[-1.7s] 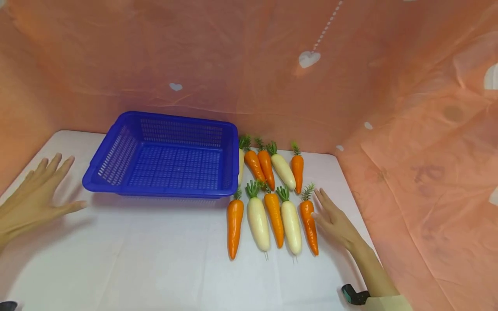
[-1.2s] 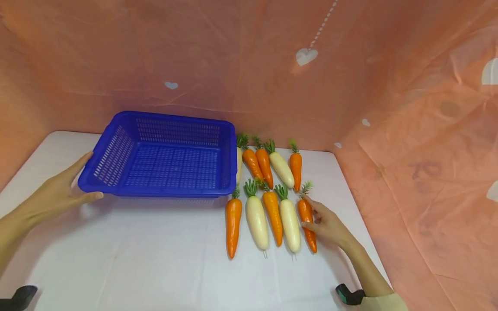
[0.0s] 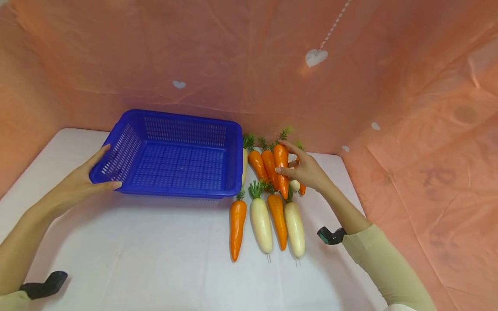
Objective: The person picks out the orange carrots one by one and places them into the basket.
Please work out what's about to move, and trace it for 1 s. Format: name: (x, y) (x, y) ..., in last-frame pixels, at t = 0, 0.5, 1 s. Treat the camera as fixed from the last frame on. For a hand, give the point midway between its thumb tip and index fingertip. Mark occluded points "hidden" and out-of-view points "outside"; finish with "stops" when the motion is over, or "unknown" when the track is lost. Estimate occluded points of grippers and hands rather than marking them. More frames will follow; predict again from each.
orange carrot: (282, 167) (244, 151) (201, 145)
right hand: (274, 156) (235, 138) (193, 133)

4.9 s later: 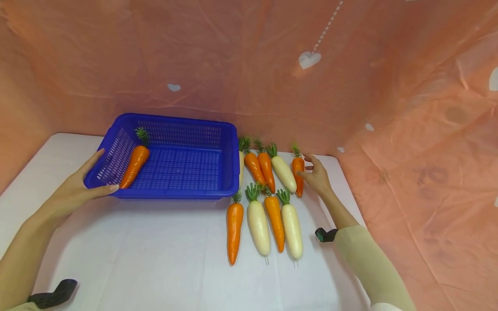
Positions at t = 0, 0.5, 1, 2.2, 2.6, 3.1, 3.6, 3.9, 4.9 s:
orange carrot: (298, 174) (298, 173) (298, 171) (249, 151) (216, 149) (186, 156) (162, 162) (152, 165) (154, 167)
right hand: (297, 163) (295, 164) (294, 162) (242, 140) (208, 138) (177, 146) (154, 152) (145, 157) (169, 147)

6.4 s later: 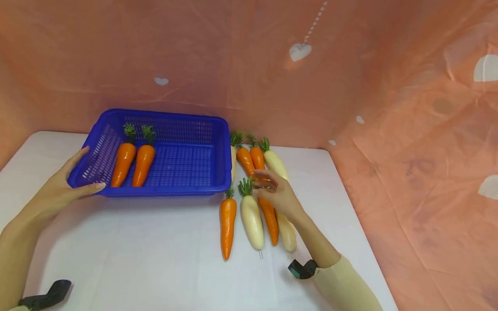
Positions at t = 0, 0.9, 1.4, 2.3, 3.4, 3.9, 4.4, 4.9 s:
light orange carrot: (269, 218) (264, 216) (264, 213) (247, 167) (183, 153) (164, 159) (160, 164) (163, 164)
right hand: (251, 181) (258, 202) (257, 200) (241, 154) (175, 142) (157, 149) (152, 155) (160, 147)

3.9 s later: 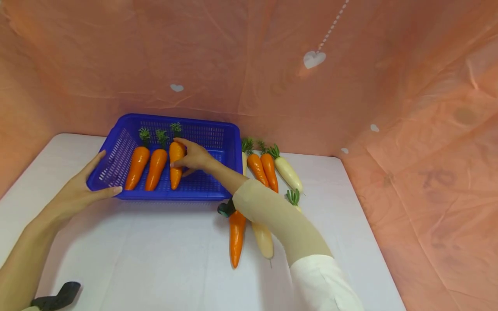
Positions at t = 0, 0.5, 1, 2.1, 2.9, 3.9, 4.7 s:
orange carrot: (269, 170) (269, 170) (269, 170) (269, 170) (269, 170) (268, 173) (264, 153)
right hand: (169, 153) (164, 158) (172, 151) (236, 145) (267, 161) (261, 165) (259, 144)

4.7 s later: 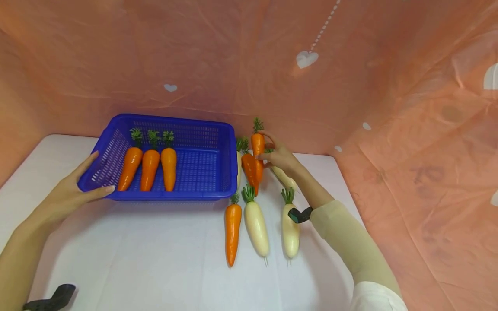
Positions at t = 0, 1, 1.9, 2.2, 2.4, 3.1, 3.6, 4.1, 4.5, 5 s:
orange carrot: (258, 154) (204, 152) (183, 166) stops
right hand: (253, 144) (196, 140) (175, 157) (174, 158) (175, 157) (198, 143) (231, 139) (247, 151) (250, 158) (241, 163)

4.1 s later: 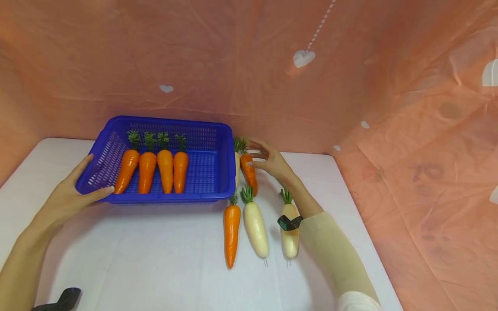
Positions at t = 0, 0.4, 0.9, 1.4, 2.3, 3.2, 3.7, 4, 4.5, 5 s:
orange carrot: (249, 172) (249, 172) (247, 173) (251, 169) (227, 151) (195, 162) (194, 168) stops
right hand: (245, 152) (249, 159) (239, 163) (245, 157) (219, 139) (187, 151) (186, 157) (186, 154) (205, 159) (228, 181)

